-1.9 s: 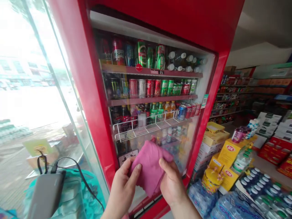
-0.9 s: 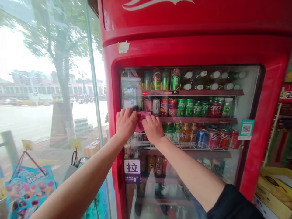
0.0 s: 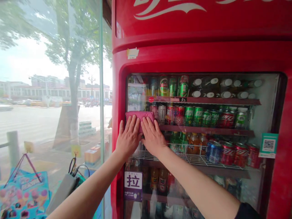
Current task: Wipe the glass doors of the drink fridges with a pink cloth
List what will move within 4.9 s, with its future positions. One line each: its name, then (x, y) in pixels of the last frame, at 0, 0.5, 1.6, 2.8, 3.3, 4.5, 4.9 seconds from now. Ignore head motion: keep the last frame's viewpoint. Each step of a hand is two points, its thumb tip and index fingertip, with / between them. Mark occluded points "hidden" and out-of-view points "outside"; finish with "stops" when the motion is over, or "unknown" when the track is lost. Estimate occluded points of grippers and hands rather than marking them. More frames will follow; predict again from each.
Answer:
pink cloth: (140, 119) (137, 89) (136, 80) (150, 85) (176, 81) (199, 85) (228, 85)
left hand: (140, 133)/(140, 119) (138, 105)/(136, 89) (136, 93)/(137, 80) (151, 97)/(150, 85) unknown
right hand: (141, 137)/(140, 121) (136, 110)/(137, 90) (135, 100)/(137, 81) (147, 104)/(150, 86) (174, 101)/(177, 84) (194, 105)/(198, 87) (221, 107)/(227, 87)

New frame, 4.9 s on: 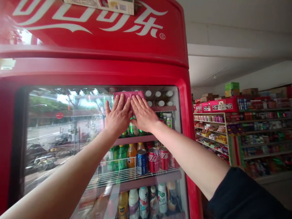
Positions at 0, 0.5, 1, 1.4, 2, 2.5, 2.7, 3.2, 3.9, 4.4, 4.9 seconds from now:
pink cloth: (129, 99) (159, 97) (170, 105) (168, 113) (120, 115) (137, 113) (125, 113) (77, 118) (83, 126) (39, 134) (21, 150)
left hand: (131, 110)/(130, 98) (160, 108)/(160, 97) (170, 117)/(172, 105) (165, 124)/(167, 113) (119, 128)/(120, 114) (136, 127)/(139, 114) (122, 128)/(125, 114) (73, 134)/(72, 118) (79, 142)/(83, 126) (27, 151)/(33, 134) outside/(13, 152)
right hand: (130, 119)/(131, 100) (158, 116)/(161, 98) (168, 125)/(172, 106) (162, 130)/(169, 113) (116, 138)/(121, 115) (136, 133)/(136, 114) (122, 138)/(123, 115) (68, 147)/(76, 120) (75, 153)/(80, 128) (22, 165)/(36, 136) (8, 184)/(15, 156)

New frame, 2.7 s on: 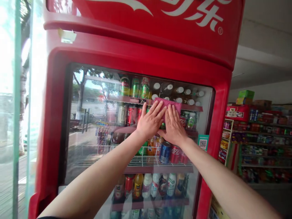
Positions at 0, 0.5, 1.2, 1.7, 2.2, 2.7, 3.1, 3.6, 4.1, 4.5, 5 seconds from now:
pink cloth: (167, 106) (123, 103) (130, 112) (89, 112) (73, 123) (73, 129) (95, 122) (134, 123) (100, 116) (124, 116) (160, 122)
left hand: (162, 120)/(167, 107) (119, 117)/(121, 102) (124, 126)/(129, 112) (81, 125)/(85, 111) (57, 140)/(69, 124) (56, 147)/(64, 129) (87, 138)/(93, 122) (127, 136)/(132, 123) (96, 131)/(95, 114) (123, 130)/(123, 115) (155, 135)/(160, 122)
right hand: (157, 128)/(167, 108) (113, 128)/(122, 104) (119, 135)/(128, 113) (75, 136)/(86, 113) (63, 150)/(68, 127) (65, 151)/(67, 132) (89, 143)/(92, 125) (130, 141)/(132, 126) (95, 135)/(96, 119) (122, 136)/(123, 119) (155, 139)/(159, 124)

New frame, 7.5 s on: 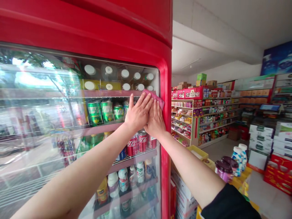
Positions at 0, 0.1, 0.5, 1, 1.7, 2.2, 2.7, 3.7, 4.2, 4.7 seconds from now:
pink cloth: (153, 100) (153, 95) (152, 108) (123, 122) (120, 129) (73, 140) outside outside (0, 173) (24, 165)
left hand: (149, 110)/(154, 99) (149, 106)/(154, 94) (147, 120)/(152, 108) (115, 138)/(120, 123) (116, 145)/(117, 130) (58, 165)/(61, 144) outside outside outside outside/(5, 174)
right hand: (143, 119)/(152, 102) (142, 115)/(152, 97) (141, 128)/(150, 111) (115, 144)/(121, 127) (119, 147)/(115, 134) (70, 164)/(62, 148) outside outside (3, 201)/outside (19, 191)/(9, 173)

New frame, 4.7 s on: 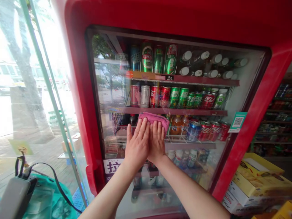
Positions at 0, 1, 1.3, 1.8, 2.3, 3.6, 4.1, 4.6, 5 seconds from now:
pink cloth: (153, 122) (142, 121) (166, 119) (196, 117) (185, 119) (240, 109) (231, 128) (204, 126) (216, 132)
left hand: (145, 138)/(149, 124) (143, 138)/(140, 121) (167, 136)/(167, 120) (194, 132)/(197, 118) (188, 135)/(187, 119) (238, 125)/(243, 112) (230, 141)/(237, 130) (204, 142)/(212, 129) (217, 148)/(220, 136)
right hand: (147, 137)/(149, 124) (142, 139)/(140, 125) (165, 136)/(165, 123) (190, 133)/(193, 120) (185, 135)/(183, 123) (229, 124)/(240, 110) (220, 140)/(229, 128) (197, 141)/(200, 129) (213, 146)/(213, 135)

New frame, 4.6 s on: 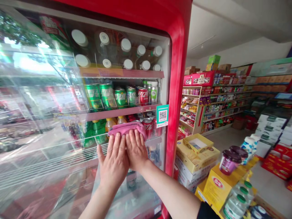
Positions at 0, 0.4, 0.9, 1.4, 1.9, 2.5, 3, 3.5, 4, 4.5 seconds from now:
pink cloth: (128, 131) (148, 133) (122, 124) (122, 121) (105, 123) outside outside outside (15, 171) outside
left hand: (124, 152)/(124, 136) (145, 152)/(147, 138) (113, 145)/(115, 128) (116, 142)/(118, 125) (93, 146)/(98, 128) outside outside outside outside outside
right hand: (125, 149)/(126, 135) (147, 148)/(146, 136) (120, 141)/(117, 127) (123, 138)/(119, 123) (100, 142)/(100, 126) outside outside outside (18, 199)/(3, 180) outside

